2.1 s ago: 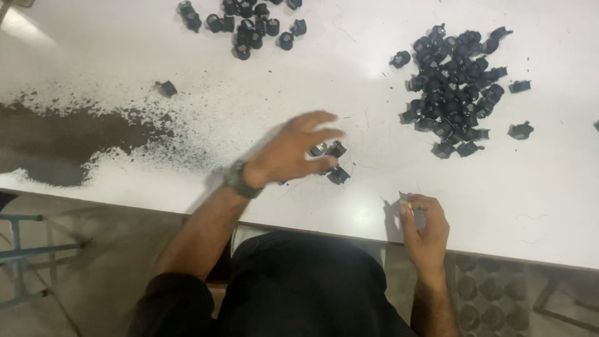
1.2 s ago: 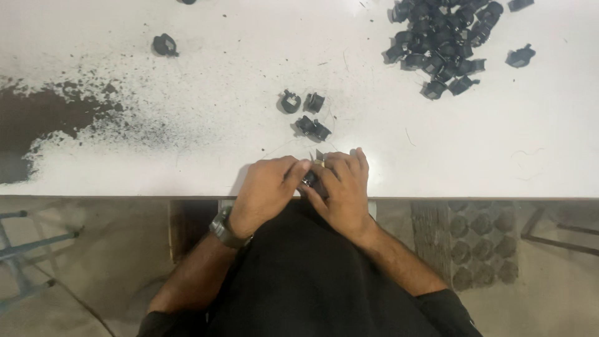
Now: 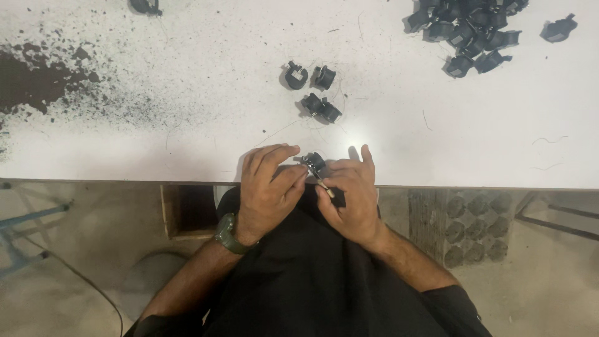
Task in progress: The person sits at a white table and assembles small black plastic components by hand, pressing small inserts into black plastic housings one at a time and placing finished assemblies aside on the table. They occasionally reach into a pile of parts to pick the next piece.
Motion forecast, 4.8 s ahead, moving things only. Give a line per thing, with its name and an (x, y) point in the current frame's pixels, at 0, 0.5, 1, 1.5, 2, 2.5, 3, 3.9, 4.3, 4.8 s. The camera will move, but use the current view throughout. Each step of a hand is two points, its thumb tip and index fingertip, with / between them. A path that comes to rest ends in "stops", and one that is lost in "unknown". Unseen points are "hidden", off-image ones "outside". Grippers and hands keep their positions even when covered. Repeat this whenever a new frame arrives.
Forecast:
right hand: (321, 188)/(328, 183) (318, 186)/(323, 182) (315, 186)/(321, 181) (315, 188)/(320, 183) (314, 190)/(320, 191) (317, 192)/(326, 193) (317, 194)/(327, 195) (315, 193)/(322, 195) (316, 189)/(321, 191) (314, 185)/(315, 187)

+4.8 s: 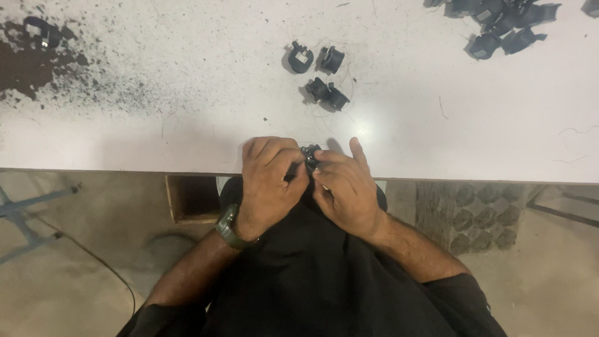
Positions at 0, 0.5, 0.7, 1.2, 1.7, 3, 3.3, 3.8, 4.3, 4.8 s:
small cutting blade with yellowish handle: (331, 169) (341, 157) (331, 138) (334, 142) (331, 143) (333, 170) (416, 122) (349, 127) (338, 133) (346, 157)
black plastic bobbin: (311, 155) (315, 151) (319, 156) (318, 160) (320, 161) (330, 161) (424, 96) (466, 68) stops
black plastic bobbin: (336, 98) (336, 98) (336, 98) (336, 98) (336, 98) (336, 98) (341, 94) (319, 139) (320, 153) (314, 156)
left hand: (302, 166)/(300, 160) (303, 145)/(300, 143) (307, 149)/(302, 149) (304, 163)/(302, 157) (307, 167)/(306, 160) (322, 172)/(316, 165) (323, 112)/(351, 81) (315, 163)/(315, 144) (273, 163)/(270, 150) (308, 172)/(302, 165)
right hand: (320, 175)/(321, 178) (335, 178)/(329, 169) (311, 169)/(321, 147) (313, 169)/(323, 149) (312, 172)/(323, 156) (335, 178)/(333, 173) (411, 143)/(412, 131) (329, 157)/(338, 137) (316, 166)/(332, 147) (344, 172)/(340, 163)

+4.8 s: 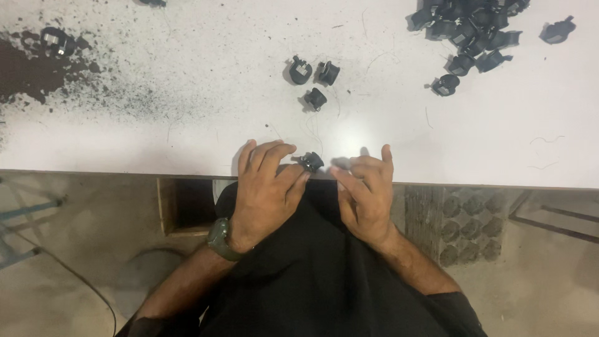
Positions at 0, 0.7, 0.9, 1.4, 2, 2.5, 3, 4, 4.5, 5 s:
small cutting blade with yellowish handle: (341, 165) (324, 187) (323, 187) (323, 188) (325, 165) (326, 146) (322, 153) (330, 151) (327, 193) (371, 163)
black plastic bobbin: (312, 162) (312, 162) (311, 163) (310, 163) (310, 162) (307, 161) (304, 167) (309, 168) (316, 168) (353, 140)
left hand: (305, 178)/(300, 172) (301, 177)/(300, 174) (303, 175)/(300, 175) (300, 175)/(298, 171) (298, 172)/(300, 169) (293, 165)/(291, 155) (290, 174)/(290, 169) (294, 173)/(289, 172) (304, 177)/(299, 175) (301, 140)/(307, 124)
right hand: (338, 179)/(335, 170) (318, 182)/(323, 179) (317, 181)/(322, 180) (316, 183)/(321, 182) (314, 178)/(315, 180) (307, 176)/(314, 151) (305, 179)/(312, 160) (315, 181)/(321, 158) (320, 190)/(325, 184) (361, 159)/(367, 153)

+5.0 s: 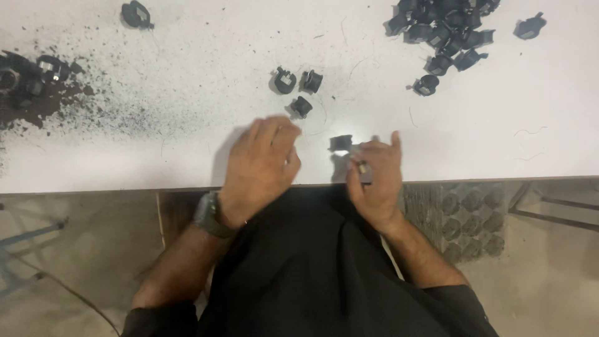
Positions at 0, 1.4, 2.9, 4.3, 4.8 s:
small cutting blade with yellowish handle: (360, 165) (316, 188) hidden (310, 163) (315, 155)
black plastic bobbin: (342, 143) (399, 107) stops
black plastic bobbin: (300, 107) (302, 167) (301, 164) (294, 176) (293, 172)
left hand: (290, 146)/(295, 131) (293, 180)/(292, 177) (290, 179)/(292, 177) (284, 179)/(283, 172) (278, 178)/(274, 177)
right hand: (351, 162)/(356, 155) (312, 188)/(316, 180) (311, 183)/(305, 181) (302, 187)/(304, 169) (306, 184)/(309, 168)

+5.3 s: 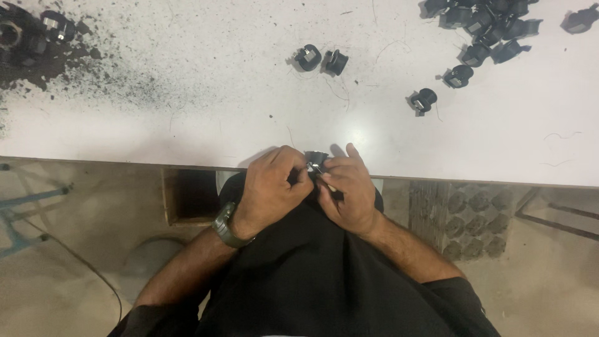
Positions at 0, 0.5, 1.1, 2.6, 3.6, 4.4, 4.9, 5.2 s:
small cutting blade with yellowish handle: (328, 184) (386, 143) (352, 142) (334, 142) (327, 180) (321, 174) (337, 147) (330, 135)
black plastic bobbin: (316, 162) (378, 119) (423, 85) stops
black plastic bobbin: (335, 63) (335, 63) (313, 136) (317, 153) (316, 155) (313, 154) stops
left hand: (303, 169)/(300, 167) (317, 134)/(310, 116) (309, 148)/(301, 135) (306, 164)/(304, 161) (310, 166)/(305, 168) (302, 166)/(303, 162) (300, 163)/(295, 142) (297, 159)/(295, 153)
right hand: (322, 183)/(326, 177) (376, 140)/(382, 134) (354, 163)/(345, 152) (317, 168)/(329, 150) (321, 173)/(326, 171) (321, 175)/(324, 176) (334, 162)/(331, 159) (316, 165)/(323, 144)

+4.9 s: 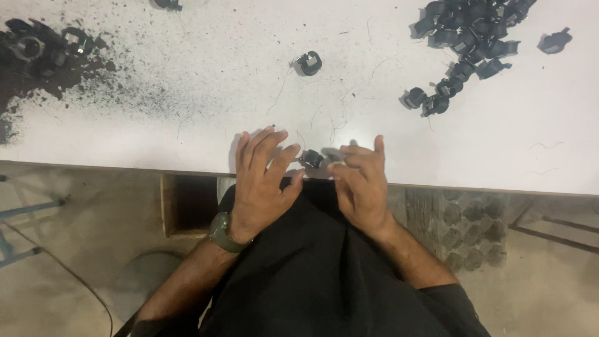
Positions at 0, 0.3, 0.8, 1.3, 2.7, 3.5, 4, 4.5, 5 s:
small cutting blade with yellowish handle: (335, 156) (328, 146) (321, 154) (330, 148) (360, 135) (339, 149) (331, 186) (328, 187) (325, 190)
black plastic bobbin: (311, 159) (310, 161) (310, 169) (309, 167) (401, 85) stops
black plastic bobbin: (309, 63) (309, 63) (309, 63) (309, 63) (312, 85) (320, 163) stops
left hand: (300, 172)/(296, 151) (297, 168)/(296, 161) (302, 179)/(302, 172) (296, 172)/(288, 172) (306, 91)/(309, 75) (306, 178)/(309, 166) (308, 178)/(309, 170) stops
right hand: (333, 171)/(330, 167) (315, 173)/(322, 154) (310, 183)/(316, 163) (318, 179)/(323, 162) (360, 150)/(355, 144) (320, 178)/(330, 158) (327, 184)/(330, 176) (323, 182)/(326, 180) (320, 184)/(322, 181)

